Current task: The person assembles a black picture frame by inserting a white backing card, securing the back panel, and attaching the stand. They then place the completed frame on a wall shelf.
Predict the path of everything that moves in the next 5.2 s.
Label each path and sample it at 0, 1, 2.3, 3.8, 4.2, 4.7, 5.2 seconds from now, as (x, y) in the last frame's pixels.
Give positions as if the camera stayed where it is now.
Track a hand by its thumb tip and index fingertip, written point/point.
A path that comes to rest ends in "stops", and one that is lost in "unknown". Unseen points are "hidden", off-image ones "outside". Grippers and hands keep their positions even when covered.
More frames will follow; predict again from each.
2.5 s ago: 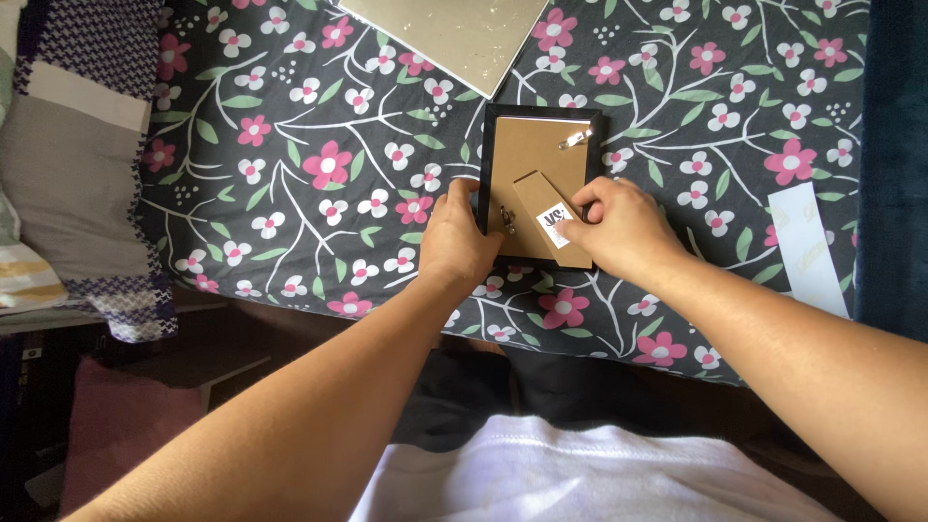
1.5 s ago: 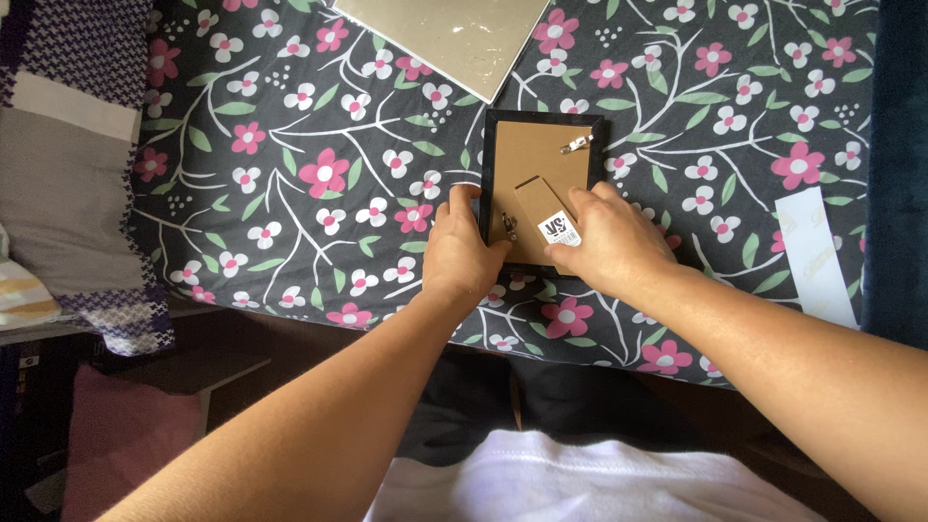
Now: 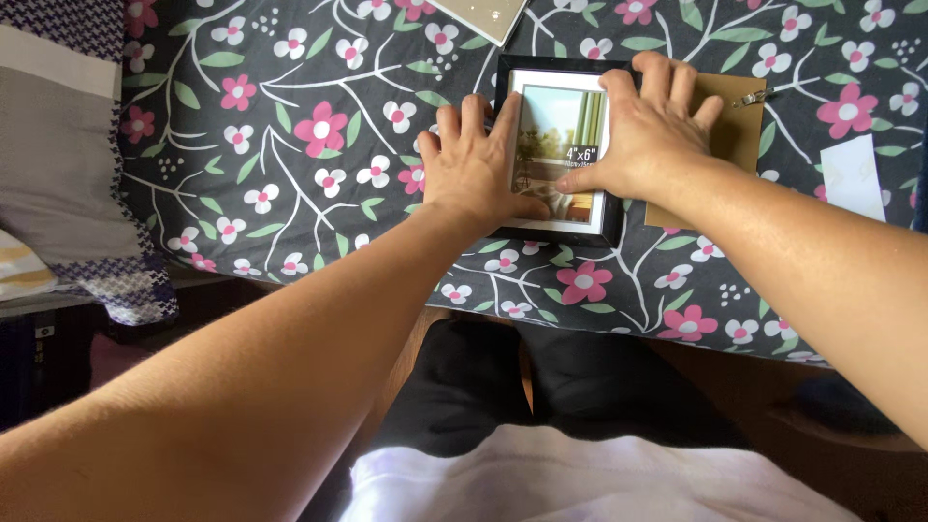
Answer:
4x6 sample photo card with white back: (557, 151) (557, 152) (351, 101) (356, 116) stops
left hand: (539, 219)/(510, 91) (540, 220)/(509, 94) (354, 72)/(270, 10) (507, 85)/(484, 77) (507, 85)/(484, 74) (508, 211)/(467, 141) (511, 211)/(475, 143)
right hand: (562, 197)/(609, 84) (574, 164)/(608, 85) (578, 130)/(574, 87) (552, 140)/(510, 83) (547, 137)/(516, 79) (589, 217)/(592, 131) (589, 238)/(544, 113)

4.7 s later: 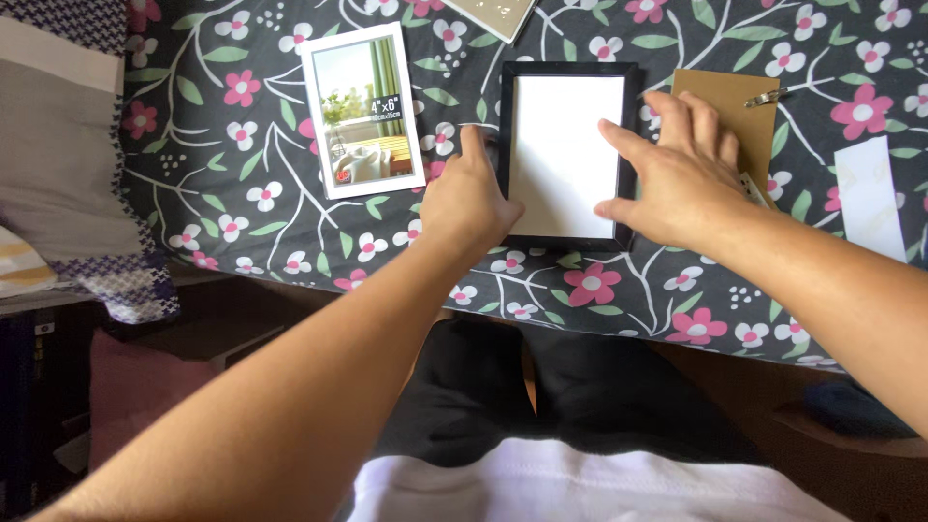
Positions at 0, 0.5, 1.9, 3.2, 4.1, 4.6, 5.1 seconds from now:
black picture frame: (567, 155) (568, 157) (569, 155) (542, 183) (545, 159) stops
left hand: (516, 211)/(474, 139) (519, 211)/(483, 142) (566, 254)/(562, 211) (450, 151)/(435, 139) (494, 187)/(502, 143) (509, 161)/(506, 110) (500, 174)/(501, 109)
right hand: (598, 217)/(602, 130) (598, 239)/(553, 111) (608, 159)/(612, 95) (617, 169)/(623, 150) (564, 200)/(542, 147) (548, 188)/(526, 117) (537, 176)/(524, 109)

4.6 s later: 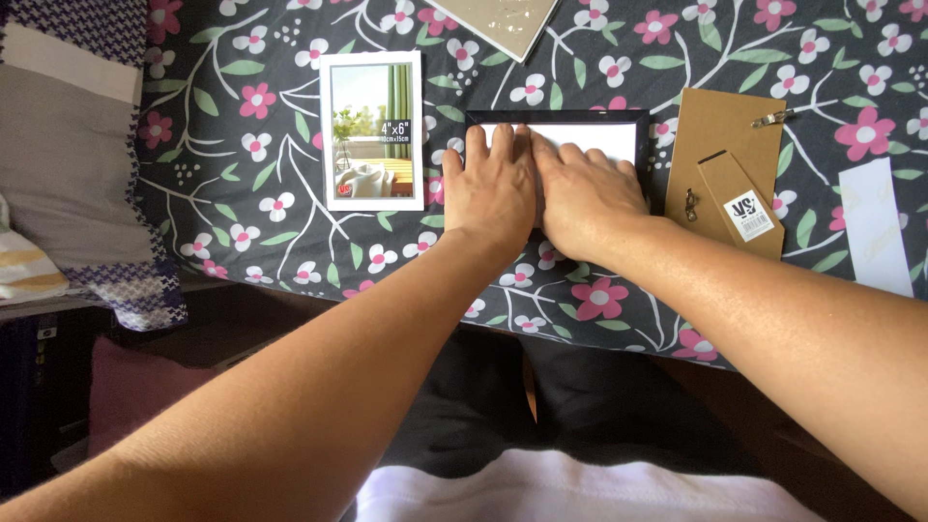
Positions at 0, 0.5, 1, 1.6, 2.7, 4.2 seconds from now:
black picture frame: (558, 170) (557, 167) (555, 167) (556, 170) (554, 173) (563, 194)
left hand: (520, 174)/(519, 125) (512, 186)/(514, 123) (509, 189)/(506, 126) (487, 184)/(483, 126) (522, 139)/(503, 85) (507, 171)/(505, 125)
right hand: (559, 202)/(539, 132) (549, 189)/(536, 124) (557, 185)/(541, 122) (583, 180)/(577, 124) (633, 182)/(665, 159) (557, 200)/(550, 122)

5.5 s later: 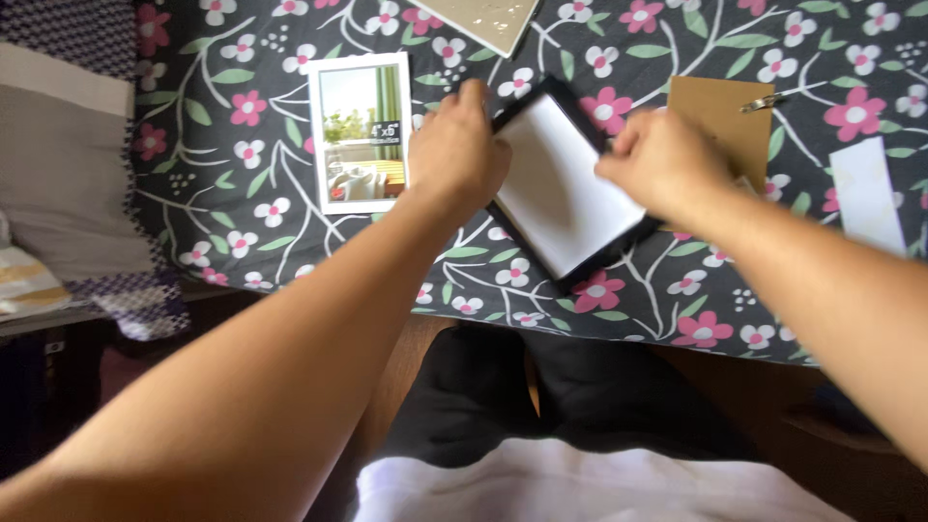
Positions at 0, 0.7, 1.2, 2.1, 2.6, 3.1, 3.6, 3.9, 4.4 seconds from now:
black picture frame: (564, 183) (541, 155) (541, 149) (551, 161) (541, 158) (536, 176) (536, 176) (536, 176) (532, 158)
4x6 sample photo card with white back: (361, 133) (361, 133) (361, 133) (361, 133) (361, 133) (368, 135) (537, 124) (566, 152) (548, 155)
left hand: (495, 146)/(478, 100) (487, 167)/(468, 114) (483, 173)/(462, 121) (470, 170)/(435, 99) (479, 213)/(458, 195) (396, 196)/(365, 135) (452, 157)/(479, 125) (486, 186)/(475, 159) (483, 188)/(466, 143)
right hand: (601, 171)/(621, 161) (515, 183)/(506, 109) (568, 180)/(567, 97) (636, 173)/(653, 133) (598, 93)/(585, 60) (621, 181)/(606, 154) (580, 146)/(592, 121) (615, 147)/(612, 147) (588, 153)/(610, 132)

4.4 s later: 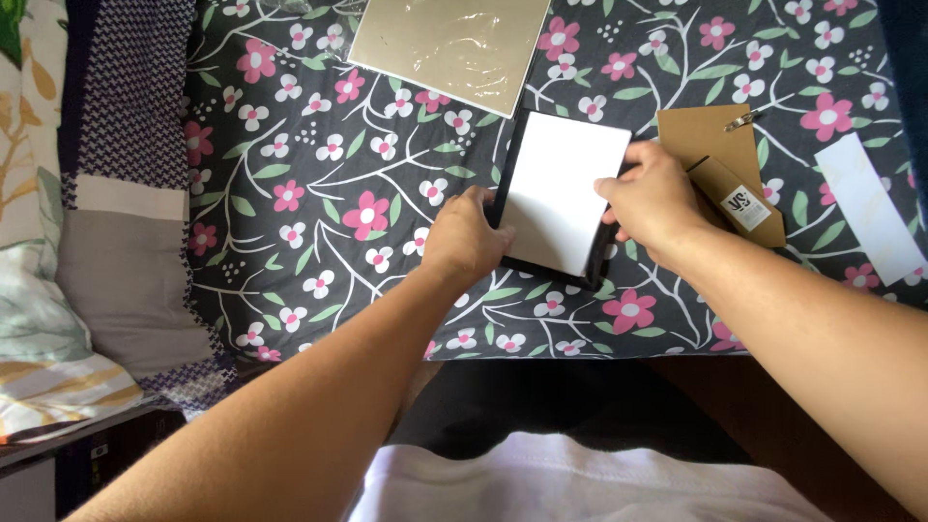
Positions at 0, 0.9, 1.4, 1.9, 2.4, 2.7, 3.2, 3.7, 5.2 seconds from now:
black picture frame: (558, 200) (563, 197) (574, 200) (600, 212) (692, 163) (740, 91) (807, 72) (809, 84) outside
brown back panel with stand: (715, 174) (715, 174) (717, 174) (724, 185) (788, 90) (773, 75) (744, 85) (698, 94) (737, 19)
4x6 sample photo card with white back: (563, 193) (561, 198) (563, 200) (577, 210) (608, 158) (584, 98) hidden hidden hidden
left hand: (510, 231)/(487, 194) (517, 242)/(490, 197) (514, 223)/(493, 193) (538, 215)/(529, 212) (557, 185)/(571, 186) (574, 119)/(590, 125) (593, 106)/(617, 114) (590, 116)/(618, 124) (667, 40)/(607, 47)
right hand: (599, 186)/(614, 165) (570, 235)/(549, 193) (706, 200)/(710, 161) (739, 244)/(757, 197) (826, 190)/(833, 102) (835, 178)/(834, 67) (802, 196)/(813, 58) (808, 106)/(837, 22) (856, 30)/(795, 56)

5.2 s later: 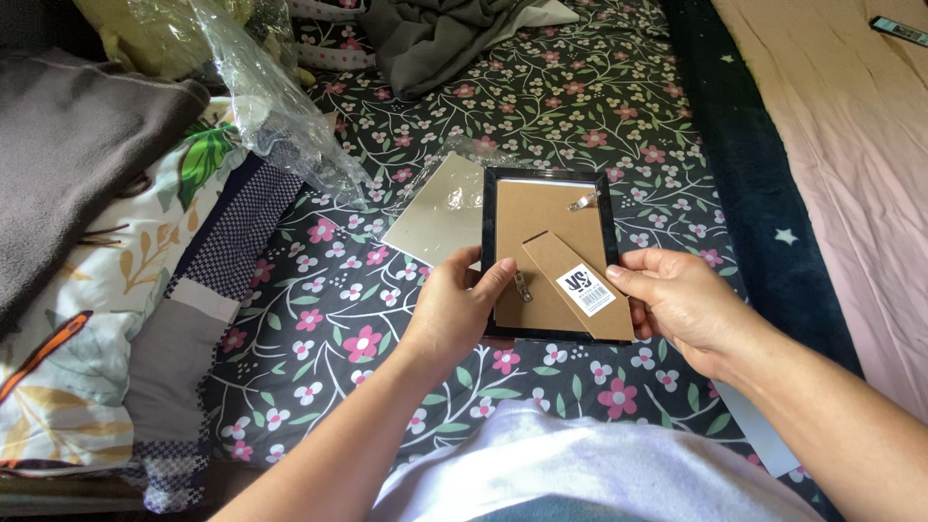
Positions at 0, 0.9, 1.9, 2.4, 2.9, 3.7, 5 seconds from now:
black picture frame: (552, 254) (554, 243) (549, 241) (547, 259) (562, 253) (566, 257) (575, 224)
brown back panel with stand: (554, 257) (554, 243) (551, 243) (548, 260) (564, 254) (567, 258) (577, 227)
left hand: (511, 260)/(502, 258) (511, 274)/(502, 239) (516, 280)/(495, 233) (507, 307)/(492, 251) (524, 303)/(510, 239) (541, 309)/(513, 247) (550, 299)/(510, 228)
right hand: (613, 270)/(599, 278) (615, 261)/(601, 267) (620, 245)/(628, 220) (617, 206)/(621, 176) (634, 197)/(638, 177) (640, 200)/(633, 178) (626, 162)/(611, 158)

